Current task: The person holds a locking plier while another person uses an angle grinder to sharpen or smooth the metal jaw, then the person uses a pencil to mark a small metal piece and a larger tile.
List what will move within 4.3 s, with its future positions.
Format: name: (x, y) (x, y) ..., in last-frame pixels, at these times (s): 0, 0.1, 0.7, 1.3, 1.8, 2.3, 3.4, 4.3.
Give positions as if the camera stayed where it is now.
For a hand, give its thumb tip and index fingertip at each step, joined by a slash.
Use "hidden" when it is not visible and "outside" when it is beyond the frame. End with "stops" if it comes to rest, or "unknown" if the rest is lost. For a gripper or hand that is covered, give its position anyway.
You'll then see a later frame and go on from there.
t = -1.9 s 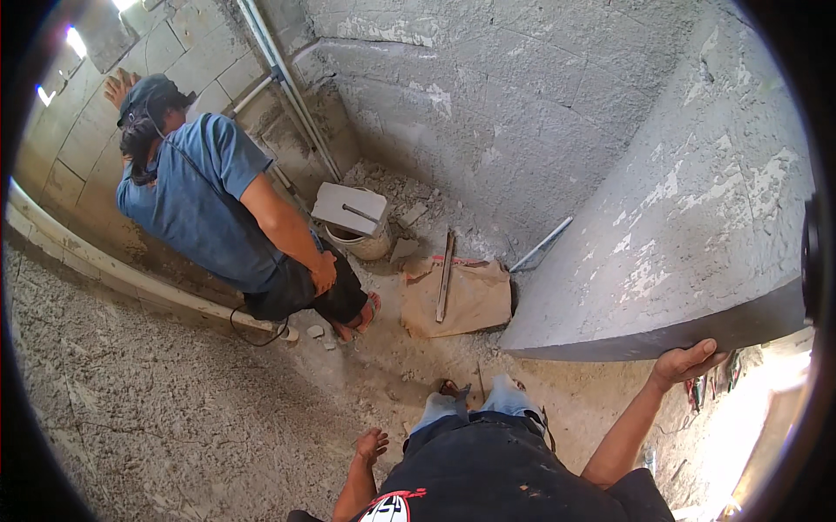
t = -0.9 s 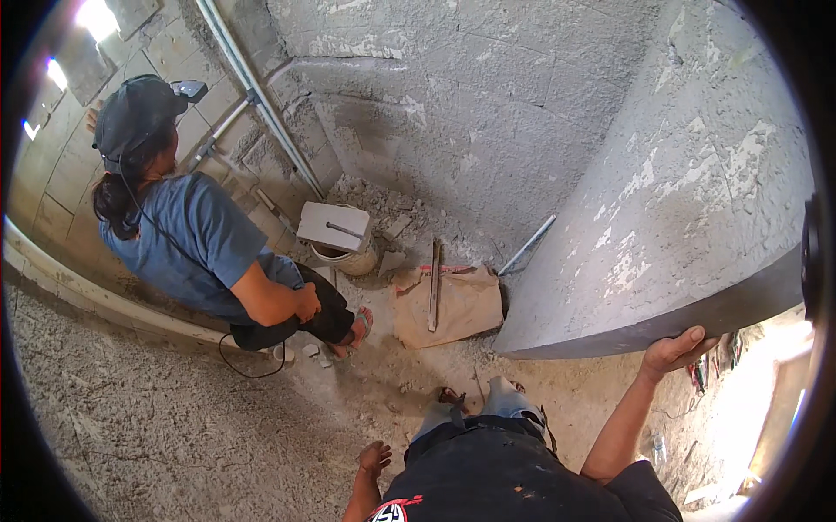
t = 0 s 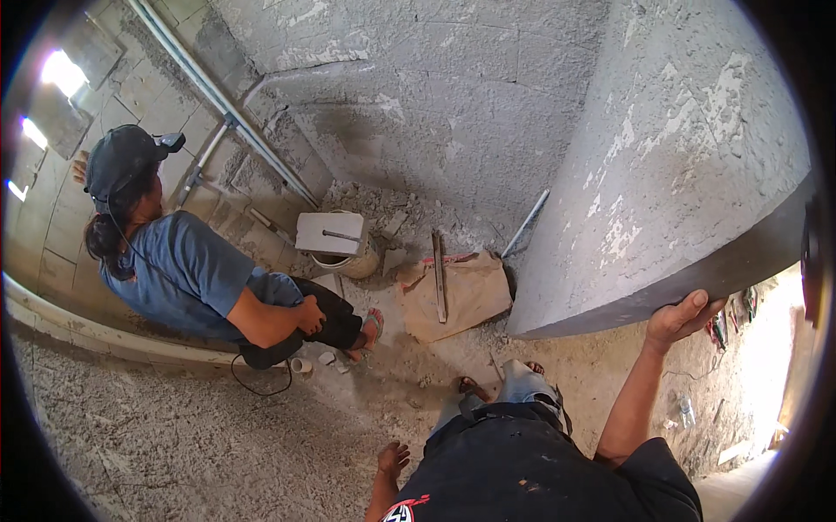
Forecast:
left hand: (395, 443)/(398, 442) (396, 443)/(399, 442) (398, 443)/(400, 441) (399, 443)/(402, 442) (399, 448)/(402, 447) (402, 443)/(405, 443) outside (292, 434)/(288, 390)

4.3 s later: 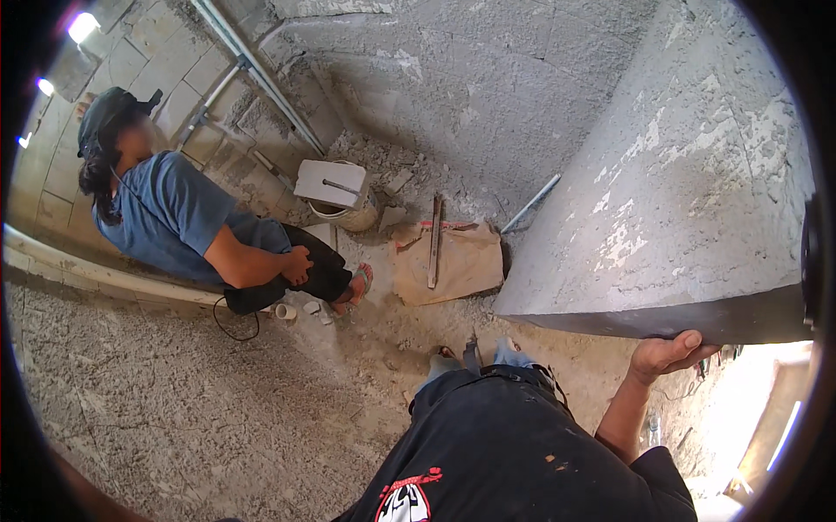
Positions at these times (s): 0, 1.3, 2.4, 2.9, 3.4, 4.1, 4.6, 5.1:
left hand: (237, 395)/(239, 350) (290, 286)/(294, 284) (482, 307)/(488, 185) (633, 303)/(579, 195) (642, 284)/(596, 207) (676, 282)/(634, 265) (703, 296)/(668, 283) (715, 307)/(687, 281)
right hand: (695, 334)/(730, 314) (676, 322)/(713, 302) (687, 333)/(704, 293) (618, 327)/(621, 320) (599, 356)/(598, 355) (606, 332)/(606, 333) (600, 327)/(598, 328) (589, 335)/(589, 335)

